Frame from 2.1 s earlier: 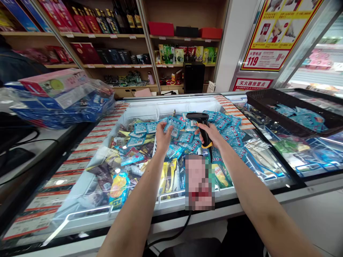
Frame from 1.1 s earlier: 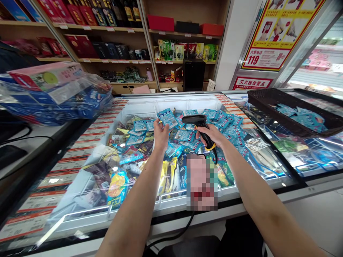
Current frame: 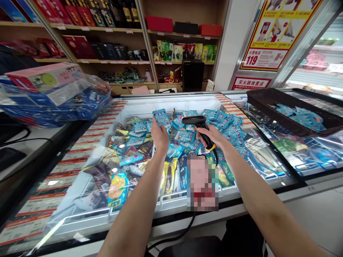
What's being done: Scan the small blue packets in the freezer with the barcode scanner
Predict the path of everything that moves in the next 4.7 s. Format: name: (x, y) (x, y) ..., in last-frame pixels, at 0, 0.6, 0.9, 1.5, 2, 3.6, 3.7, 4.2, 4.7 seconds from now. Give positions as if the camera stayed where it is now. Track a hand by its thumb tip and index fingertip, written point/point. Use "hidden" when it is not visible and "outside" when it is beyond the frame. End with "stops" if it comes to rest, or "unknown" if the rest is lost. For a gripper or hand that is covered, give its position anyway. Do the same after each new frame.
small blue packet: (184, 136) (184, 136) (184, 136) (184, 136) (184, 136) (164, 121) (162, 121) (152, 126) (153, 127)
right hand: (197, 129)/(198, 135) (198, 129)/(196, 132) (198, 129)/(196, 131) (199, 127)/(196, 128) (198, 128)/(196, 129) (199, 127)/(198, 136) (199, 127)/(197, 133) (200, 126)/(197, 130) (200, 124)/(198, 130)

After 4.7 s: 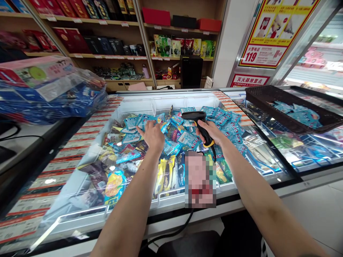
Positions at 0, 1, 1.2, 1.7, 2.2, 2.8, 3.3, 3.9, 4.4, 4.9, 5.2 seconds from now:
black and yellow barcode scanner: (199, 122) (203, 120) (202, 120) (201, 121) (200, 122) (198, 124) (199, 123) (202, 120) (205, 117) (209, 113) (216, 117)
small blue packet: (188, 140) (189, 139) (178, 128) (162, 119) (159, 118) (159, 118) (156, 120) (153, 122) (147, 124) stops
left hand: (159, 129)/(164, 126) (187, 141)/(189, 129) (181, 133)/(177, 123) (162, 120)/(156, 121) (159, 119)/(156, 117) (159, 119)/(155, 117) unknown
right hand: (199, 121)/(196, 127) (203, 117)/(199, 123) (202, 117)/(199, 123) (201, 119)/(197, 124) (199, 121)/(196, 127) (198, 123)/(195, 131) (199, 122)/(197, 131) (203, 117)/(197, 123) (206, 113)/(200, 119) (209, 109)/(204, 116) (215, 113)/(211, 118)

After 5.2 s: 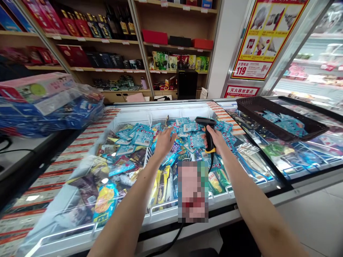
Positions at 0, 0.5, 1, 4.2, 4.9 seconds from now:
black and yellow barcode scanner: (207, 128) (209, 128) (207, 128) (197, 135) (204, 131)
small blue packet: (175, 129) (183, 127) (170, 133) hidden (156, 134)
left hand: (175, 134)/(175, 127) (191, 130)/(188, 123) (169, 133)/(165, 131) unknown
right hand: (206, 125)/(203, 130) (208, 124)/(205, 129) (206, 125)/(204, 131) (197, 136)/(195, 140) (203, 129)/(200, 133)

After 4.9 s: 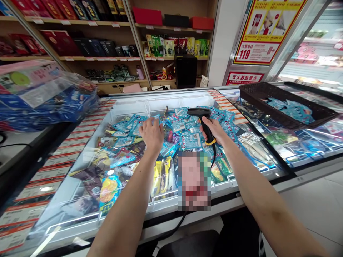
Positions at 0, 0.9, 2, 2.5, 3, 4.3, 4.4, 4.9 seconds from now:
black and yellow barcode scanner: (204, 120) (204, 120) (200, 123) (197, 125) (198, 123) (207, 116) stops
small blue packet: (177, 124) (176, 124) (164, 117) (164, 117) (165, 117) (147, 125) (144, 124) (144, 124)
small blue packet: hidden hidden hidden hidden hidden (191, 145) (191, 145) (184, 140)
left hand: (163, 125)/(160, 120) (179, 129)/(171, 124) (166, 122)/(161, 118) unknown
right hand: (203, 117)/(200, 122) (202, 117)/(200, 123) (200, 122)/(197, 128) (197, 124)/(196, 130) (199, 123)/(197, 128) (208, 115)/(203, 118) stops

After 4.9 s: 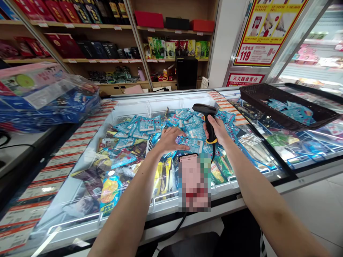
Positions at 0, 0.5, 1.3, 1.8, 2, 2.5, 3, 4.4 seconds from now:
black and yellow barcode scanner: (208, 117) (207, 118) (198, 125) (197, 125) (199, 124) (207, 118) stops
small blue packet: (185, 141) (175, 125) (169, 122) (169, 123) (168, 122) (151, 124) hidden hidden
left hand: (188, 148)/(186, 138) (171, 126)/(166, 118) (162, 122)/(162, 117) (163, 123)/(163, 117) (161, 122)/(161, 117) (163, 126)/(162, 121) (156, 128)/(159, 124) (186, 119)/(179, 110)
right hand: (209, 116)/(204, 120) (208, 116)/(203, 120) (198, 126)/(198, 132) (197, 127)/(198, 132) (199, 125)/(198, 130) (208, 115)/(203, 120) (208, 115)/(203, 120) (210, 113)/(203, 118)

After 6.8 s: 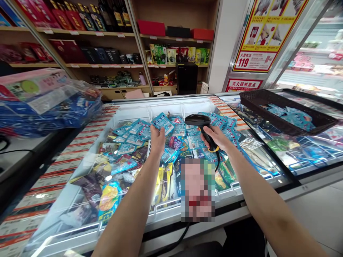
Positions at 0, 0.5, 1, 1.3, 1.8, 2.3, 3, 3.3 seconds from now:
small blue packet: hidden (164, 124) (162, 123) (152, 128) hidden hidden hidden hidden
small blue packet: hidden hidden (180, 130) (180, 130) (180, 130) (181, 129) (167, 124) (165, 124)

